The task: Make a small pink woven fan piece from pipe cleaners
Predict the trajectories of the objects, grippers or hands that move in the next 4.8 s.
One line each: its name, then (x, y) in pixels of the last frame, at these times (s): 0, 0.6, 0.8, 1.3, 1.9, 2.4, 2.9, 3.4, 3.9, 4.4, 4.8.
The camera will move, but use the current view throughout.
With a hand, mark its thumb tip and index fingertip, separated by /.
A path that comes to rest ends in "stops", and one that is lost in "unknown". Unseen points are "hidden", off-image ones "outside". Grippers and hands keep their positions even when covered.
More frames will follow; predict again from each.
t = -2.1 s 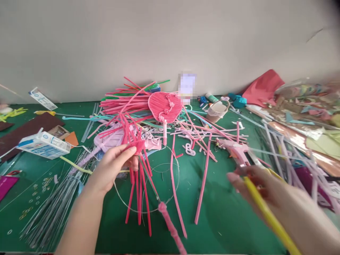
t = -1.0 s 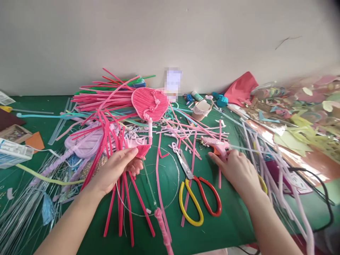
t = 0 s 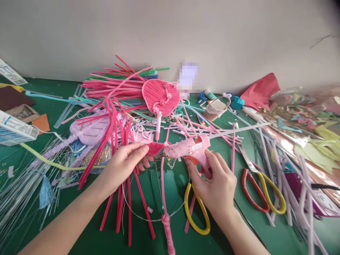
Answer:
pink woven fan on wire frame: (155, 150) (154, 150) (154, 150) (154, 150) (154, 150) (155, 150) (153, 149) (147, 149) stops
pink hot glue gun: (194, 149) (194, 148) (193, 148) (193, 149) (195, 149) (194, 149) (214, 142) (225, 137) (225, 141) (226, 144) (226, 144)
long hot pink pipe cleaner: hidden hidden hidden hidden hidden hidden hidden hidden hidden (107, 92) (121, 5)
left hand: (150, 146)/(153, 155) (153, 148)/(154, 152) (152, 148)/(154, 152) (153, 148)/(154, 153) (152, 150)/(154, 153) (152, 149)/(154, 152) (150, 147)/(153, 149) (144, 147)/(146, 154) (145, 149)/(144, 158) stops
right hand: (191, 159)/(198, 155) (193, 159)/(199, 157) (192, 160)/(198, 155) (193, 160)/(198, 156) (193, 161)/(199, 157) (193, 159)/(198, 158) (207, 149)/(222, 164) (225, 139)/(235, 140) (126, 128)/(123, 128) (134, 105)/(134, 108) outside

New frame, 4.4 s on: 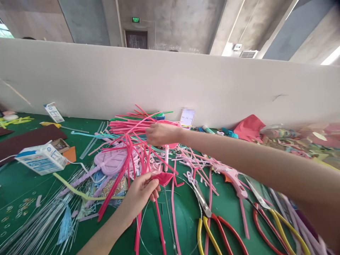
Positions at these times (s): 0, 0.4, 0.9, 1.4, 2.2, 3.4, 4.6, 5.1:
pink woven fan on wire frame: (164, 180) (163, 179) (168, 181) stops
long hot pink pipe cleaner: (133, 132) (154, 96) (225, 183) (224, 176) (218, 175) (218, 175) (204, 164) (196, 160)
left hand: (162, 177)/(161, 187) (161, 177)/(162, 187) (165, 179)/(169, 180) (166, 180)/(171, 177) (167, 180)/(171, 176) (175, 189)/(173, 179) (178, 187)/(176, 184) (178, 186)/(177, 182)
right hand: (151, 141)/(150, 143) (195, 80)/(199, 93) (194, 184)/(192, 184) (184, 183)/(183, 184) (183, 179)/(183, 182) (181, 177)/(183, 178) (179, 176)/(180, 183) (180, 172)/(183, 183)

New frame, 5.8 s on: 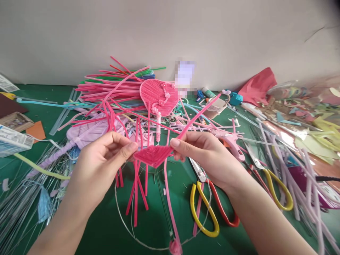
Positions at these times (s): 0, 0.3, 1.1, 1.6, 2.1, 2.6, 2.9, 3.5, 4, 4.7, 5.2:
pink woven fan on wire frame: (155, 157) (157, 157) (155, 156) (154, 156) (155, 156) (153, 157) (153, 155) (151, 161) (147, 173) (161, 160) (176, 159)
long hot pink pipe cleaner: (194, 120) (194, 121) (195, 135) (192, 136) (178, 149) (173, 153) (183, 144) (172, 151) (184, 197) (211, 225) (206, 184)
left hand: (137, 141)/(131, 147) (147, 149)/(149, 147) (157, 159)/(157, 149) (157, 158)/(156, 150) (156, 157)/(156, 154) (159, 162)/(152, 155) (159, 162)/(150, 154) (154, 169)/(146, 160) (148, 181)/(139, 167) (163, 159)/(163, 140) (163, 166)/(173, 170)
right hand: (166, 146)/(172, 155) (167, 145)/(173, 155) (169, 162)/(165, 165) (167, 160)/(165, 165) (167, 160)/(164, 166) (176, 155)/(173, 151) (185, 146)/(179, 144) (173, 152)/(175, 152) (175, 171)/(177, 172) (167, 186)/(178, 180) (172, 181)/(181, 183)

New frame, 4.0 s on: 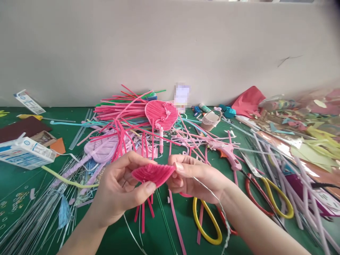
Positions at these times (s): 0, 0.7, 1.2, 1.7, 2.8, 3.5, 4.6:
pink woven fan on wire frame: (155, 174) (165, 165) (176, 164) (176, 161) (178, 156) (181, 155) (188, 152)
long hot pink pipe cleaner: (182, 190) (197, 203) (198, 182) (194, 179) (201, 172) (226, 175) (246, 168)
left hand: (156, 181)/(150, 170) (167, 165)/(166, 151) (167, 168)/(174, 172) (170, 165)/(166, 171) (181, 164)/(174, 165) (186, 162)/(178, 164) (195, 157)/(188, 148)
right hand: (175, 171)/(177, 175) (169, 176)/(177, 178) (173, 180)/(180, 183) (186, 176)/(183, 177) (188, 165)/(181, 167) (203, 168)/(191, 166) (210, 163)/(193, 162)

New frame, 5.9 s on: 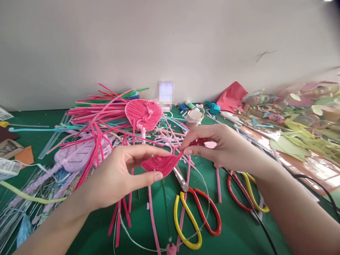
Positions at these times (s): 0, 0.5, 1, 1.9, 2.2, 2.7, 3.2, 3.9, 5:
pink woven fan on wire frame: (161, 166) (163, 172) (158, 167) (161, 163) (157, 165) (156, 164) (154, 165) (156, 164) (158, 169)
long hot pink pipe cleaner: (205, 144) (183, 162) (171, 194) (175, 190) (177, 187) (186, 180) (183, 182) (181, 181) (180, 154)
left hand: (167, 174)/(170, 153) (166, 182)/(170, 161) (161, 174)/(159, 161) (160, 173)/(167, 156) (149, 165)/(164, 155) (162, 171)/(157, 159) (162, 170)/(155, 160) (162, 172)/(163, 157) (167, 178)/(165, 165)
right hand: (182, 149)/(182, 153) (182, 161)/(182, 161) (168, 174)/(168, 177) (160, 176)/(166, 179) (153, 176)/(162, 181) (171, 176)/(169, 180) (170, 178)/(166, 181) (172, 179)/(166, 181) (178, 153)/(177, 157)

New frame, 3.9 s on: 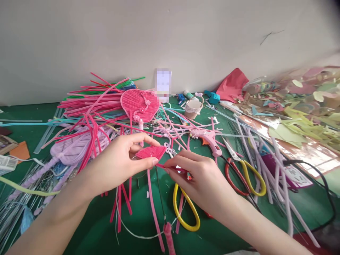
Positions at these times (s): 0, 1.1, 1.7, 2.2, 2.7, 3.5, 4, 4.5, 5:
pink woven fan on wire frame: (153, 154) (155, 158) (155, 163) (157, 162) (157, 159) (155, 154) (157, 153) stops
long hot pink pipe cleaner: (180, 169) (178, 142) (174, 161) (162, 175) (168, 172) (160, 165) (164, 167) (168, 170) (170, 172)
left hand: (159, 162)/(161, 147) (164, 166)/(162, 154) (158, 174)/(158, 157) (160, 163)/(156, 164) (156, 162)/(167, 153) (157, 158)/(155, 146) (166, 158)/(163, 142) (166, 161)/(166, 145) (167, 163)/(168, 147)
right hand: (170, 168)/(164, 170) (176, 142)/(175, 145) (172, 164)/(170, 169) (160, 173)/(160, 173) (158, 172)/(165, 174) (167, 167)/(164, 171) (168, 168)/(164, 170) (185, 148)/(182, 150) (164, 155)/(168, 160)

